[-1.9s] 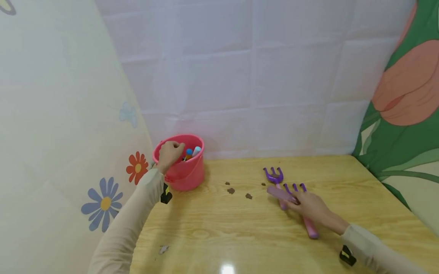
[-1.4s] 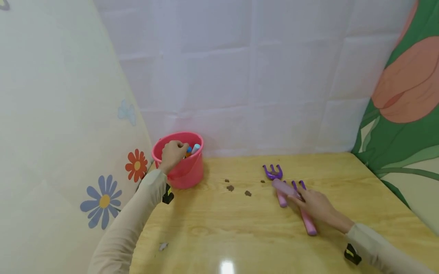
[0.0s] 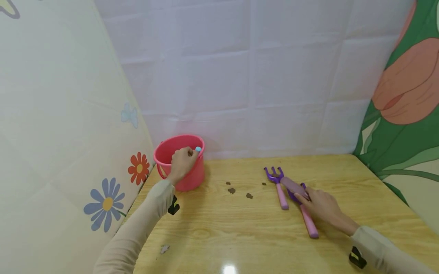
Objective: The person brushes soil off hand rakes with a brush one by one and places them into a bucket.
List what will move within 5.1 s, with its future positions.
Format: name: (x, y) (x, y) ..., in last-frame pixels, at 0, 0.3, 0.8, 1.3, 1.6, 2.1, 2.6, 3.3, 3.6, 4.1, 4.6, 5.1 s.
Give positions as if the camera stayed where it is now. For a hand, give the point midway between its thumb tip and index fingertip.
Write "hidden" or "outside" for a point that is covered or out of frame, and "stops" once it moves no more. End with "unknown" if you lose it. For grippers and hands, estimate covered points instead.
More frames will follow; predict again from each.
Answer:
left hand: (197, 155) (199, 156) (205, 160) (215, 169) (217, 172) (224, 180) (236, 188) (250, 193) (259, 196) (271, 197) (280, 196) (288, 199)

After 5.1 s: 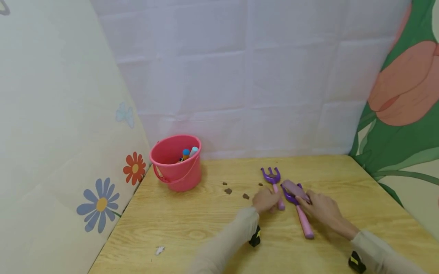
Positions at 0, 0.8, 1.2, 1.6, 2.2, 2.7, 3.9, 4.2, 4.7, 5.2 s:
mauve brush: (296, 191) (297, 189) (297, 186) (297, 187) (296, 187) (295, 187) (293, 189) (293, 188) (290, 189) (284, 187)
small purple rake with pink handle: (275, 186) (275, 186) (275, 186) (276, 187) (276, 187) (275, 187) (267, 187) (261, 186) (257, 185) (252, 184)
left hand: (284, 200) (286, 201) (285, 202) (285, 201) (285, 199) (285, 200) (275, 197) (269, 196) (264, 196) (261, 194)
right hand: (307, 203) (307, 200) (306, 198) (306, 198) (305, 198) (305, 199) (303, 200) (302, 199) (299, 199) (293, 192)

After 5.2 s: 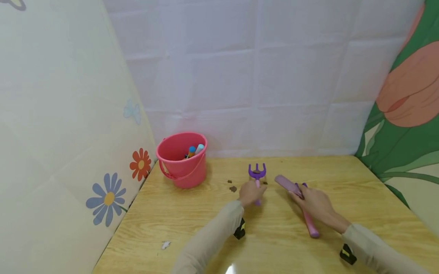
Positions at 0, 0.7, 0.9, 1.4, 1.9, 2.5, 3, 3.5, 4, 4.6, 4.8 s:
mauve brush: (289, 186) (283, 185) (281, 185) (278, 184) (268, 181) (261, 183) (262, 183) (265, 183) (270, 183) (276, 186) (278, 188)
small purple rake with pink handle: (257, 183) (252, 185) (250, 185) (249, 188) (249, 191) (245, 192) (246, 193) (244, 194) (242, 192) (238, 193) (236, 192)
left hand: (266, 192) (259, 192) (258, 192) (258, 196) (255, 199) (252, 201) (252, 202) (250, 201) (248, 201) (243, 202) (242, 200)
right hand: (298, 192) (290, 193) (286, 187) (283, 187) (274, 185) (267, 186) (267, 187) (270, 186) (275, 186) (281, 189) (283, 190)

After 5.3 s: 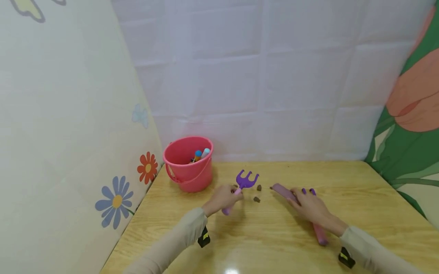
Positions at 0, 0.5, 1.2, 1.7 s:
small purple rake with pink handle: (239, 190) (227, 180) (215, 167) (202, 155)
left hand: (243, 201) (230, 190) (216, 176) (203, 164)

